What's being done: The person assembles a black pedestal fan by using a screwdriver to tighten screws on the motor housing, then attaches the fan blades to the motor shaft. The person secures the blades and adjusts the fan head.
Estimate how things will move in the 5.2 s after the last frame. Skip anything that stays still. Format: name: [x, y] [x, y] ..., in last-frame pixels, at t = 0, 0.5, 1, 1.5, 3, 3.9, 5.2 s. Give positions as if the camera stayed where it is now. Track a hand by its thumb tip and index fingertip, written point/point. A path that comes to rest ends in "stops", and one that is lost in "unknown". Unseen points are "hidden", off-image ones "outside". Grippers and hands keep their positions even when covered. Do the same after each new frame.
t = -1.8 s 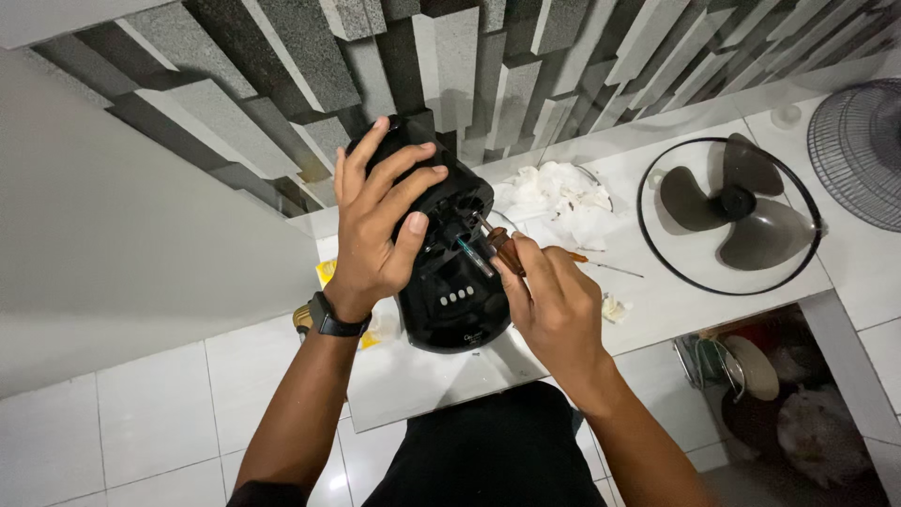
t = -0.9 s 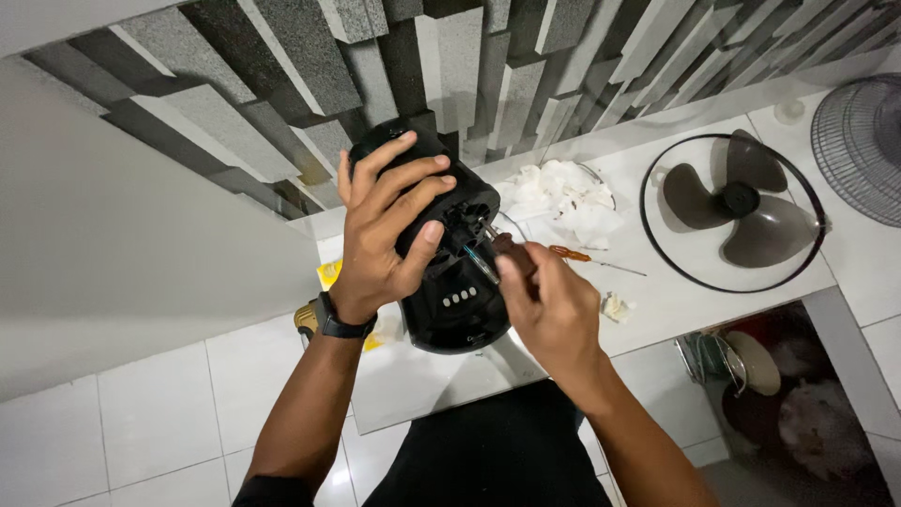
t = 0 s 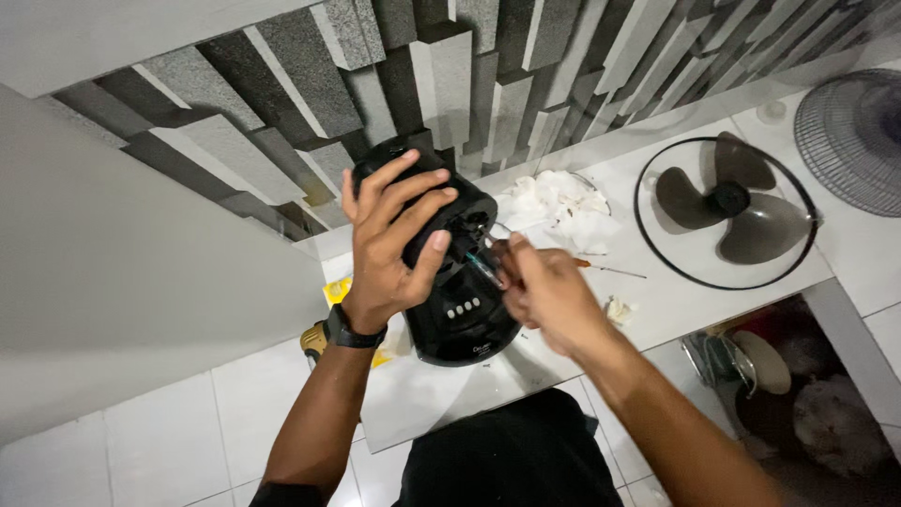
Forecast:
stubby brown-handled screwdriver: [504, 255] [546, 270] [536, 310] [532, 324] [547, 367] [537, 319] [505, 285]
black fan body with motor housing: [445, 225] [451, 243] stops
small metal screw: hidden hidden hidden hidden [506, 365] [490, 292] [468, 246]
left hand: [446, 231]/[451, 198] [434, 266]/[395, 225] [457, 370]/[448, 360] [494, 379]/[491, 371] [489, 366]/[496, 360] [495, 302]/[471, 287] [476, 284]/[474, 270]
right hand: [514, 238]/[507, 284] [552, 271]/[540, 282] [536, 321]/[537, 316] [534, 334]/[529, 328] [536, 377]/[545, 348] [526, 334]/[541, 307] [486, 288]/[511, 277]

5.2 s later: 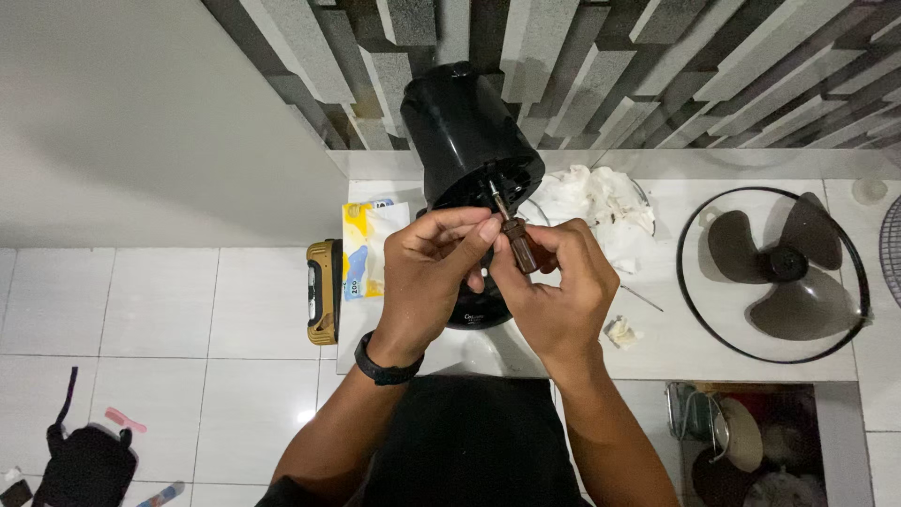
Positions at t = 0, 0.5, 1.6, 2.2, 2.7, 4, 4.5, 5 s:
stubby brown-handled screwdriver: [517, 239] [520, 238] [527, 221] [527, 227] [527, 225] [524, 225] [515, 316] [515, 314]
black fan body with motor housing: [469, 162] [469, 162] [469, 162] [471, 176] [475, 175] [473, 157] [483, 185] [483, 185]
white tissue sheet: [389, 230] [389, 230] hidden hidden hidden hidden hidden [416, 243]
left hand: [487, 229]/[492, 216] [475, 227]/[468, 215] [487, 201]/[505, 147] [512, 240]/[528, 203] [509, 228]/[525, 199] [513, 224]/[528, 196] [343, 265]/[337, 214] [289, 324]/[329, 296]
right hand: [497, 237]/[524, 233] [501, 235]/[527, 230] [518, 242]/[559, 178] [524, 246]/[549, 219] [523, 244]/[544, 211] [509, 232]/[531, 228] [521, 336]/[534, 308] [425, 274]/[436, 269]

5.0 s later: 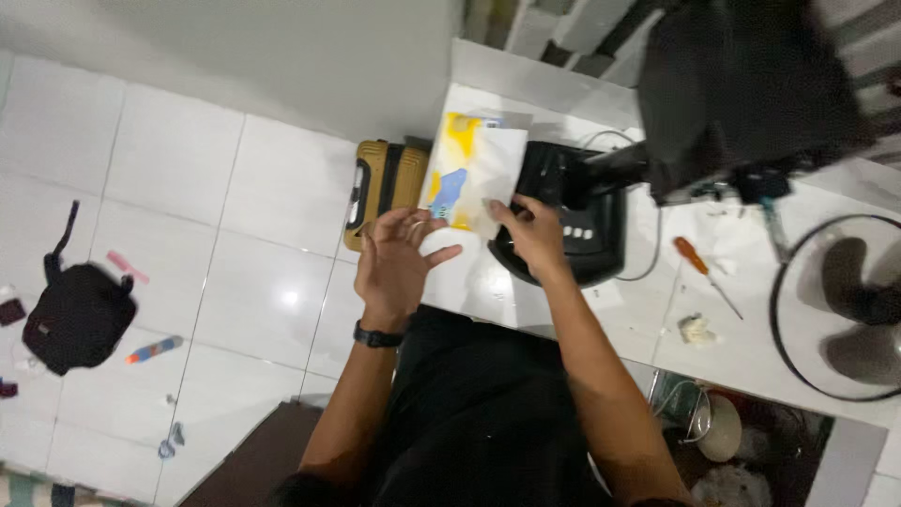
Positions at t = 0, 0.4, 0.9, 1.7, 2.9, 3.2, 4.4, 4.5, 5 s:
stubby brown-handled screwdriver: [653, 288] [634, 283] [617, 278] [741, 274] [828, 242] [769, 196] [737, 187] [749, 191] [759, 181]
black fan body with motor housing: [697, 141] [697, 141] [697, 141] [697, 141] [697, 141] [697, 141] [687, 102] stops
white tissue sheet: [494, 172] [506, 225] [576, 295] [719, 226] [775, 171] stops
left hand: [363, 234]/[410, 212] [340, 199]/[453, 187] [473, 178]/[590, 203] [683, 232]/[686, 207] [716, 302]/[718, 291] [636, 222]/[733, 113] [687, 183]/[719, 134] [692, 180]/[715, 134] [704, 194]/[723, 137]
right hand: [498, 209]/[508, 206] [529, 223]/[517, 213] [582, 278]/[584, 274] [718, 258]/[734, 234] [799, 249]/[845, 225] [745, 207]/[798, 189] [701, 197]/[763, 170] [723, 202]/[778, 173] [717, 194]/[787, 174]

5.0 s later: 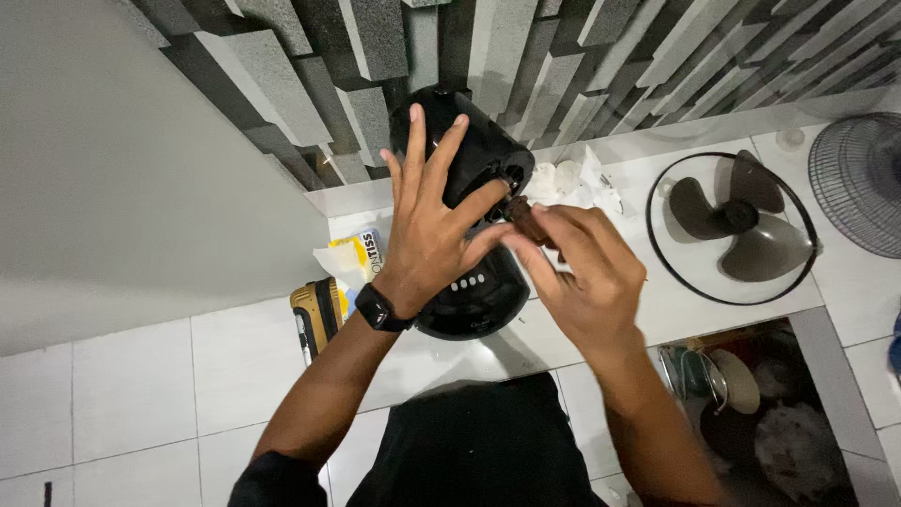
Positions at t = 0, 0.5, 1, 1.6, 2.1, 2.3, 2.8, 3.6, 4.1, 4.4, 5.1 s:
stubby brown-handled screwdriver: [525, 218] [526, 214] [521, 220] [530, 216] [524, 214] [525, 214] [525, 212] [512, 212] [520, 220] [508, 220] [506, 218]
black fan body with motor housing: [469, 176] [472, 176] [467, 178] [467, 177] [467, 174] [466, 174] [466, 172] [463, 189] stops
left hand: [517, 234]/[504, 192] [512, 232]/[509, 196] [507, 224]/[501, 195] [509, 228]/[496, 194] [506, 222]/[505, 192] [507, 220]/[505, 193] [502, 218]/[481, 178] [472, 215]/[473, 125] [470, 214]/[471, 131] [465, 214]/[468, 134] [464, 218]/[466, 137]
right hand: [509, 237]/[535, 208] [515, 227]/[545, 215] [509, 243]/[544, 226] [521, 232]/[549, 220] [516, 234]/[538, 211] [511, 235]/[541, 220] [521, 233]/[544, 211] [503, 239]/[526, 213] [501, 234]/[536, 201] [499, 244]/[525, 230] [499, 243]/[519, 223]

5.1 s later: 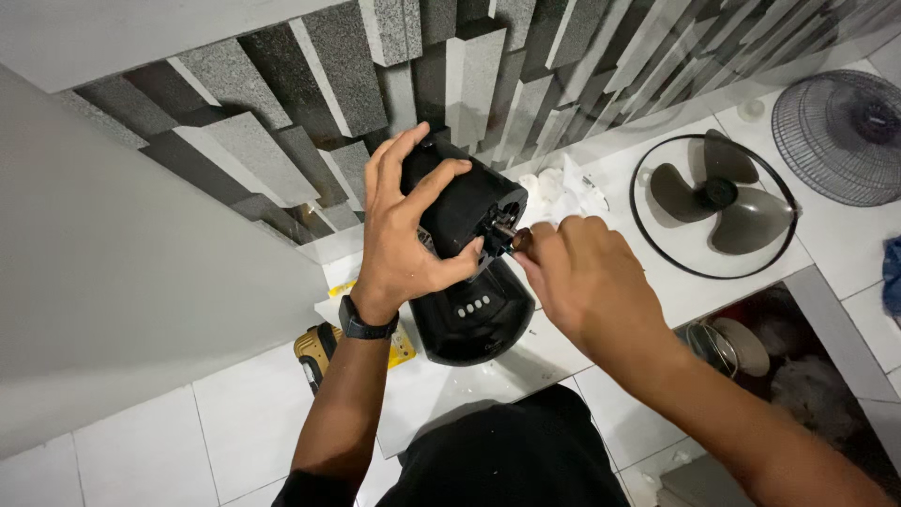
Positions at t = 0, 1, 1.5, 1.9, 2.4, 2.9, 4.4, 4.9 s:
stubby brown-handled screwdriver: [521, 239] [524, 243] [519, 244] [531, 242] [518, 240] [532, 242] [578, 229] [563, 232]
black fan body with motor housing: [465, 223] [468, 220] [471, 222] [467, 224] [464, 226] [464, 226] [501, 204] [499, 214]
left hand: [476, 246]/[465, 170] [475, 246]/[469, 171] [475, 248]/[468, 173] [476, 249]/[468, 175] [475, 251]/[470, 175] [475, 248]/[467, 174] [502, 237]/[447, 148] [501, 244]/[422, 163]
right hand: [518, 265]/[534, 243] [510, 258]/[536, 248] [514, 264]/[532, 234] [512, 253]/[538, 251] [513, 267]/[535, 260] [521, 245]/[538, 243] [569, 240]/[587, 214] [551, 242]/[570, 220]

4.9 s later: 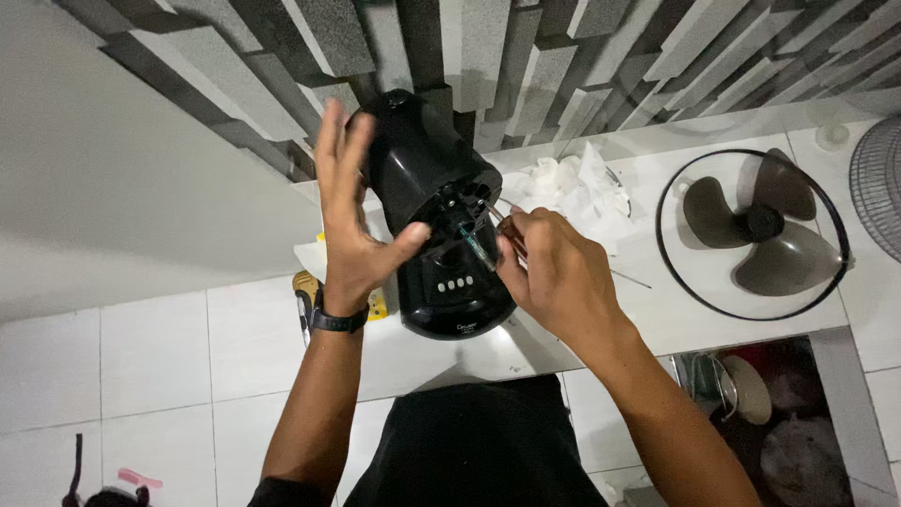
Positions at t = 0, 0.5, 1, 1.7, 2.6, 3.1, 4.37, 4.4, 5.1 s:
stubby brown-handled screwdriver: [511, 231] [544, 213] [523, 225] [504, 236] [518, 233] [486, 301] [425, 254] [426, 254] [461, 304]
black fan body with motor housing: [439, 197] [435, 194] [427, 202] [433, 210] [441, 193] [428, 207] [402, 198] [403, 198] [408, 204]
left hand: [432, 228]/[368, 127] [402, 241]/[344, 135] [376, 240]/[346, 143] [391, 193]/[341, 107] [439, 205]/[452, 150] [413, 202]/[442, 143] [407, 201]/[433, 157] [408, 201]/[433, 157] [397, 214]/[405, 151]
right hand: [498, 239]/[520, 221] [517, 227]/[524, 182] [508, 237]/[518, 186] [494, 243]/[520, 235] [505, 233]/[524, 223] [470, 318]/[495, 291] [444, 289]/[425, 254] [441, 289]/[426, 255] [454, 308]/[468, 278]

